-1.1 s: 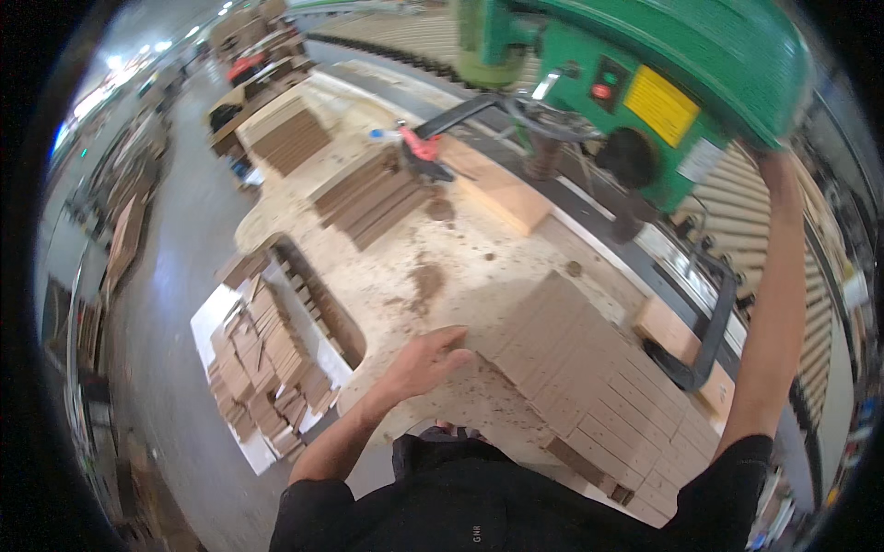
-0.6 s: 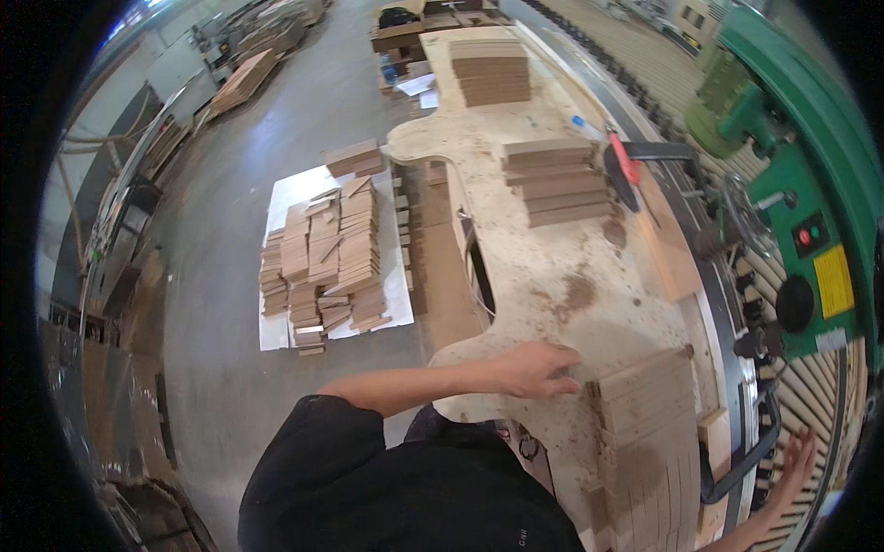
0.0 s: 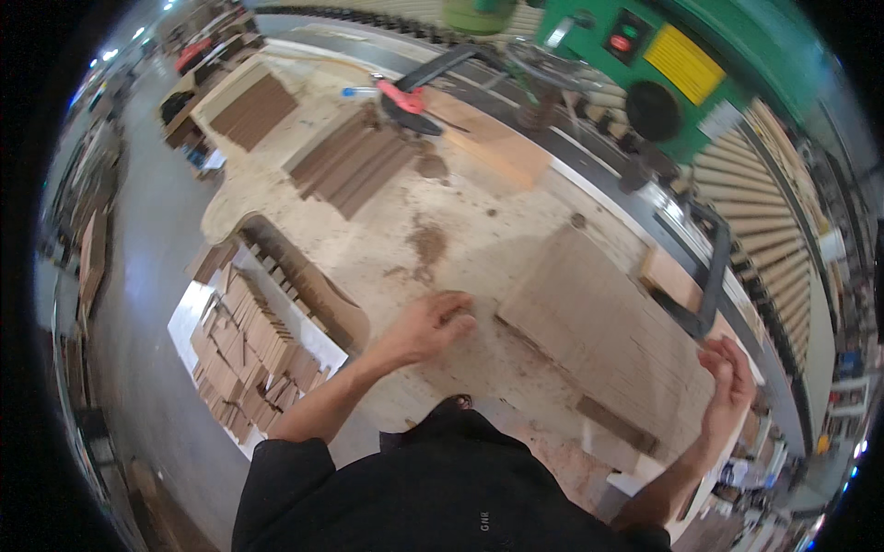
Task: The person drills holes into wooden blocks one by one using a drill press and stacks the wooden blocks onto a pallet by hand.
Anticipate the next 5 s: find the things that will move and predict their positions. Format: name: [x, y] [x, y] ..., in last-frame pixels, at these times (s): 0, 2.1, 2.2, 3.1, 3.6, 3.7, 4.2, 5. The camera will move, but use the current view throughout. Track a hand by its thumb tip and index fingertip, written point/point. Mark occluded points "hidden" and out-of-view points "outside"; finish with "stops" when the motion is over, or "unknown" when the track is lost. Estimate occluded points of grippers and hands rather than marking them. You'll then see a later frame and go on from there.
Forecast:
bundle of wooden blocks: [547, 283] [553, 280] [552, 280] [514, 281] [519, 288] [513, 281] [520, 276] [515, 272]
left hand: [468, 324]/[468, 300] [600, 206]/[595, 240] [600, 205]/[595, 238] [564, 209]/[562, 241] [499, 220]/[492, 229] [501, 233]/[498, 251] [527, 250]/[527, 266] [475, 304]/[503, 230]
right hand: [725, 361]/[724, 340] [519, 347]/[546, 342] [518, 345]/[545, 339] [483, 374]/[504, 357] [553, 311]/[549, 307] [554, 289]/[541, 290] [544, 276]/[538, 277] [490, 321]/[571, 276]

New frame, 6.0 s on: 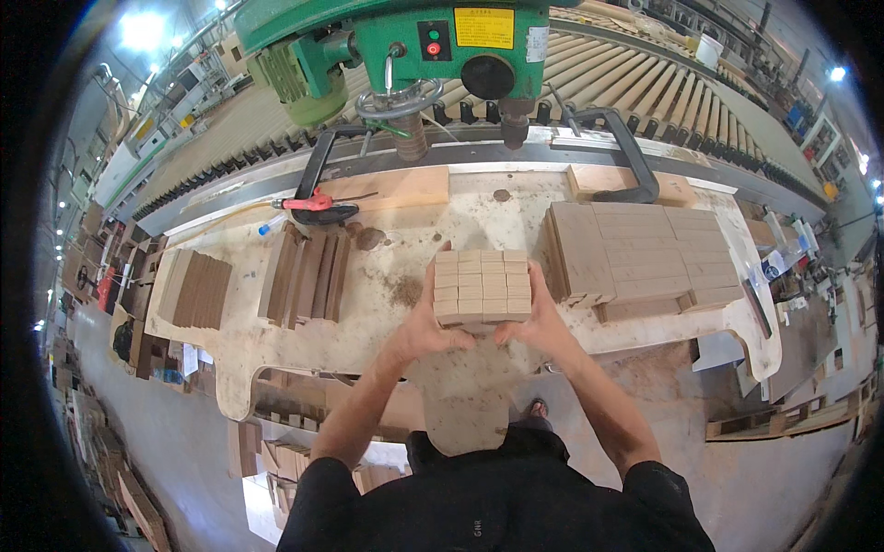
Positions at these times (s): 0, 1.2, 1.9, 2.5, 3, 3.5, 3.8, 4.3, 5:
bundle of wooden blocks: [482, 288] [482, 286] [481, 286] [488, 293] [475, 317] [416, 547] outside outside outside
left hand: [475, 344]/[462, 267] [480, 331]/[459, 272] [484, 329]/[462, 273] [487, 333]/[459, 274] [497, 381]/[417, 313] outside/[407, 544] outside outside outside
right hand: [491, 341]/[509, 257] [487, 341]/[531, 236] [487, 331]/[511, 248] [496, 340]/[509, 271] [504, 374]/[487, 321] outside/[404, 518] outside outside outside

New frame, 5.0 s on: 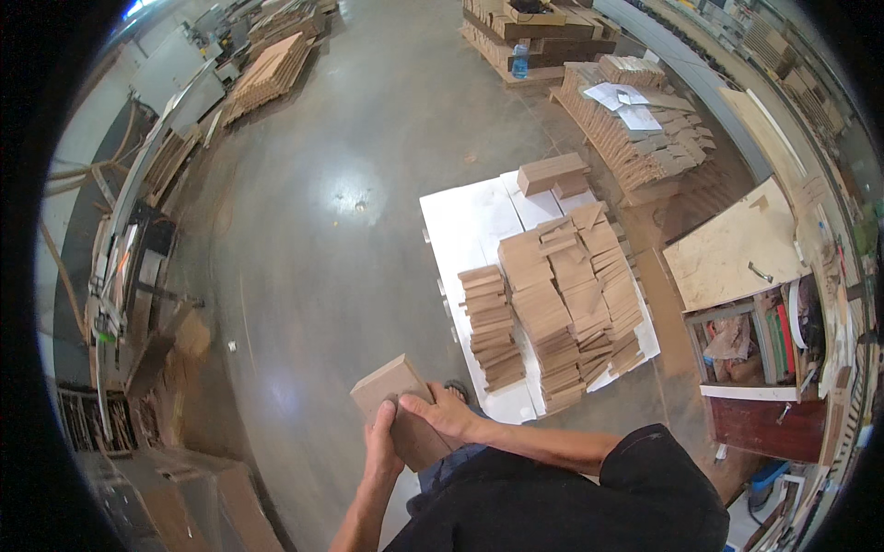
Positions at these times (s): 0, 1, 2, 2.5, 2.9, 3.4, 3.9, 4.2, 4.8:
bundle of wooden blocks: [403, 411] [436, 166] [507, 211] [498, 199] stops
left hand: [386, 404]/[393, 395] [442, 155]/[441, 163] [514, 204]/[509, 206] [504, 192]/[500, 194] [509, 190]/[505, 194] [511, 191]/[503, 193] [507, 184]/[504, 189] [503, 187]/[504, 191] [508, 181]/[509, 184]
right hand: [404, 400]/[417, 389] [445, 161]/[450, 181] [516, 208]/[514, 220] [505, 197]/[504, 208] [508, 199]/[507, 212] [510, 199]/[515, 212] [512, 200]/[516, 210] [515, 199]/[520, 207] [519, 199]/[523, 206]

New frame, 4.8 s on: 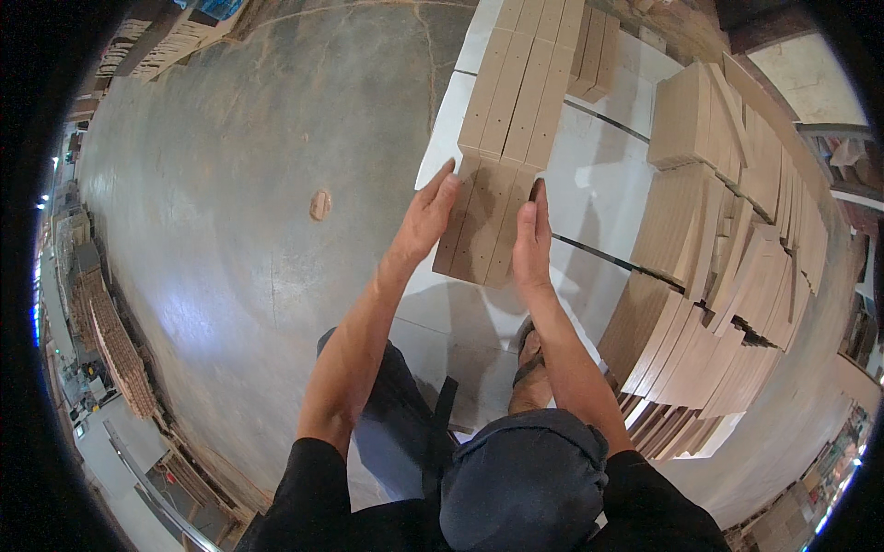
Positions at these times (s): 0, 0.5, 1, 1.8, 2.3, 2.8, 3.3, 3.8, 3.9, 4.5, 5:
left hand: [453, 180]/[450, 169] [450, 159]/[468, 159] [381, 330]/[377, 289] [381, 493]/[367, 483] [479, 533]/[470, 532] [721, 545]/[708, 547] [834, 435]/[826, 436] unknown
right hand: [526, 196]/[531, 183] [530, 189]/[532, 178] [572, 318]/[541, 308] outside outside outside [760, 522]/[757, 522] [822, 430]/[818, 433] [842, 410]/[840, 413] unknown

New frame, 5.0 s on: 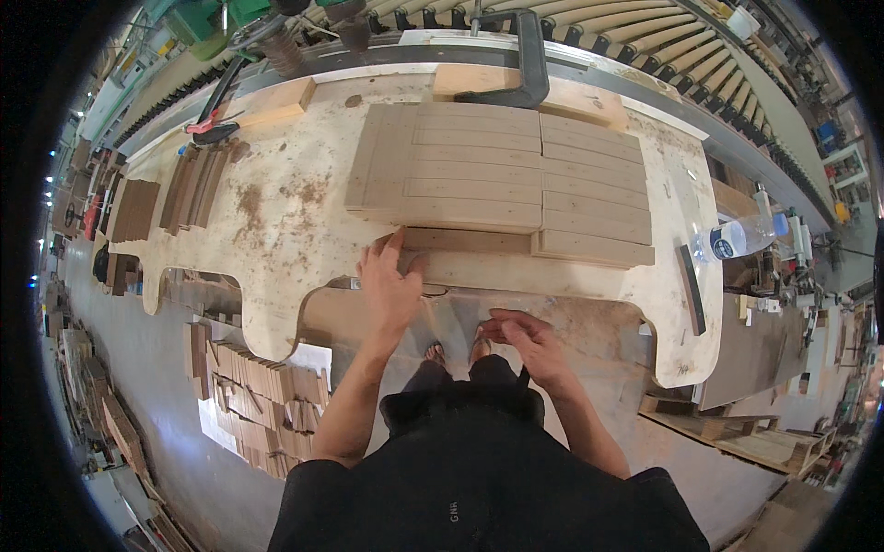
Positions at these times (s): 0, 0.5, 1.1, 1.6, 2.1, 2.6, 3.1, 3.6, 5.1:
single wooden block: hidden hidden hidden [201, 173] [256, 168] [319, 125] [364, 94] [355, 89] [363, 92]
left hand: [422, 261]/[404, 232] [427, 267]/[407, 240] [213, 211]/[210, 209] [210, 200]/[204, 185] [250, 183]/[252, 180] [315, 138]/[315, 126] [359, 100]/[367, 88] [339, 93]/[340, 71] [358, 99]/[354, 70]
right hand: [509, 322]/[495, 315] [501, 325]/[489, 319] [461, 343]/[459, 330] [441, 326]/[441, 315] [476, 328]/[473, 306] [579, 200]/[569, 173] [609, 174]/[602, 152] [579, 36]/[569, 30] unknown

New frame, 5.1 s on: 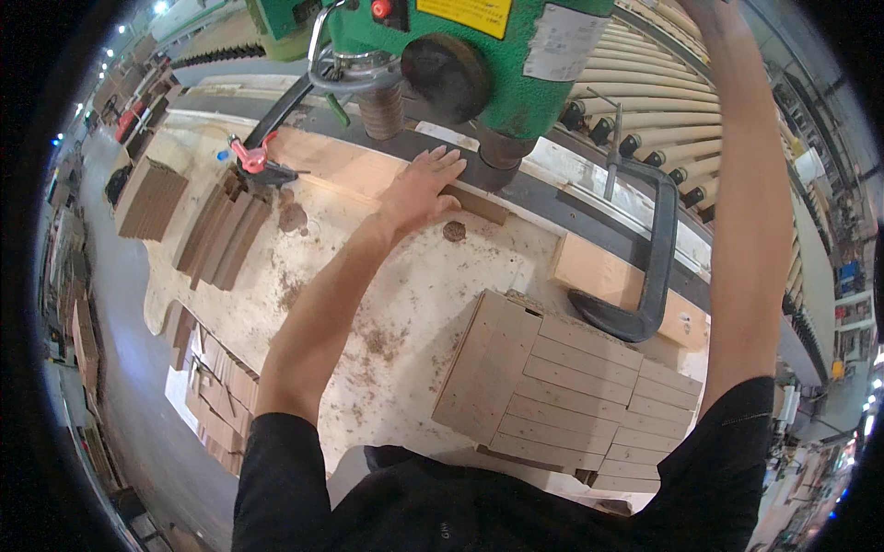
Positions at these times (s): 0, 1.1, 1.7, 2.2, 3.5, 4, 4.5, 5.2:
single wooden block: [463, 197] hidden [467, 197] [469, 194] [476, 207] [507, 218] stops
drill press feed handle: hidden [563, 126] [601, 124] hidden hidden hidden [668, 26] [703, 5]

